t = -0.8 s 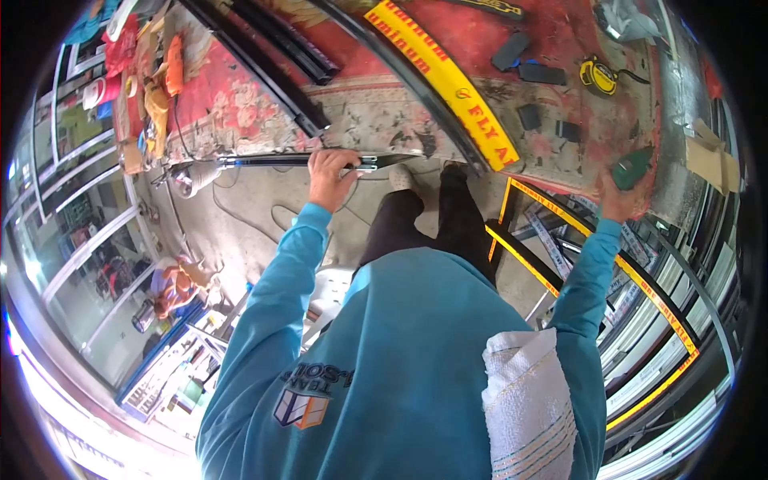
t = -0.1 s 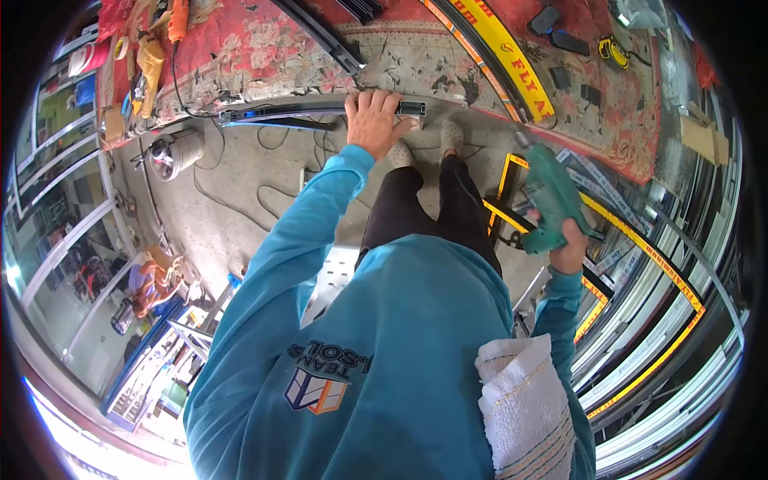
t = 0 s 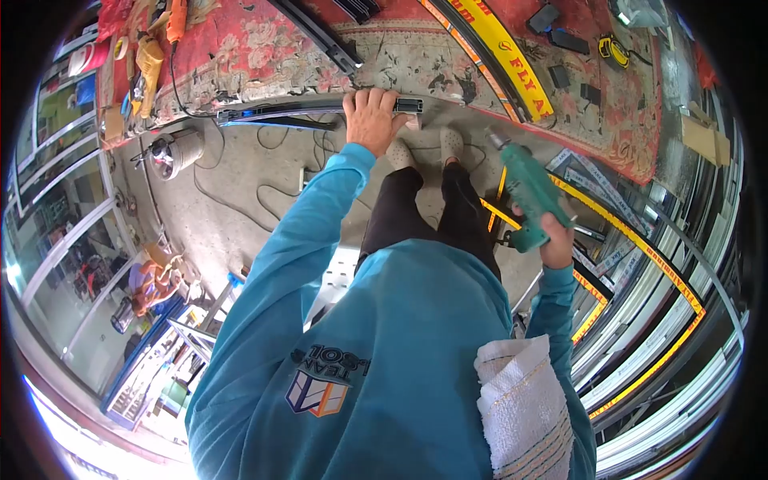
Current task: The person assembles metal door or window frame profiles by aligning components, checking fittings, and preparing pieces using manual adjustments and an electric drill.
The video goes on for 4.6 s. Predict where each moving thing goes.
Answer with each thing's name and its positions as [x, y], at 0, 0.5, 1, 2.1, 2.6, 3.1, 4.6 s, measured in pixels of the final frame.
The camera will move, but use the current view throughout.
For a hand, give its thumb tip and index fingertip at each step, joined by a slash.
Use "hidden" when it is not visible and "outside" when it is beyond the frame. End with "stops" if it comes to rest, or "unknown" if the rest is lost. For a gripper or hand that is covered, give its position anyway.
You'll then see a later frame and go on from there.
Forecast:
green electric drill: [532, 192] [502, 149] [497, 141] [487, 139] [483, 138] [482, 138] [472, 132]
black aluminium frame assembly: [319, 108] [335, 101] [345, 95] [342, 100] [339, 100] [335, 103] [325, 102]
right hand: [551, 215]/[541, 186] [522, 151]/[508, 141] [516, 145]/[498, 137] [505, 141]/[489, 136] [503, 139]/[488, 136] [502, 139]/[485, 135] [493, 132]/[476, 134]

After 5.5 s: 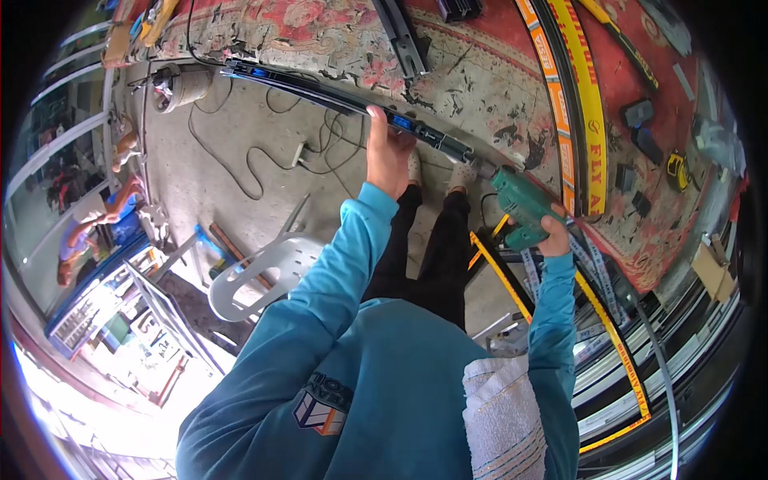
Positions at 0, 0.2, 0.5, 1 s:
green electric drill: [523, 205] [511, 219] [490, 238] [487, 224]
black aluminium frame assembly: [348, 103] [337, 109] [325, 121] [329, 118]
left hand: [370, 109]/[398, 113] [358, 107]/[386, 117] [340, 125]/[371, 133] [337, 116]/[368, 123]
right hand: [544, 220]/[524, 197] [534, 235]/[513, 208] [509, 257]/[494, 223] [509, 237]/[485, 216]

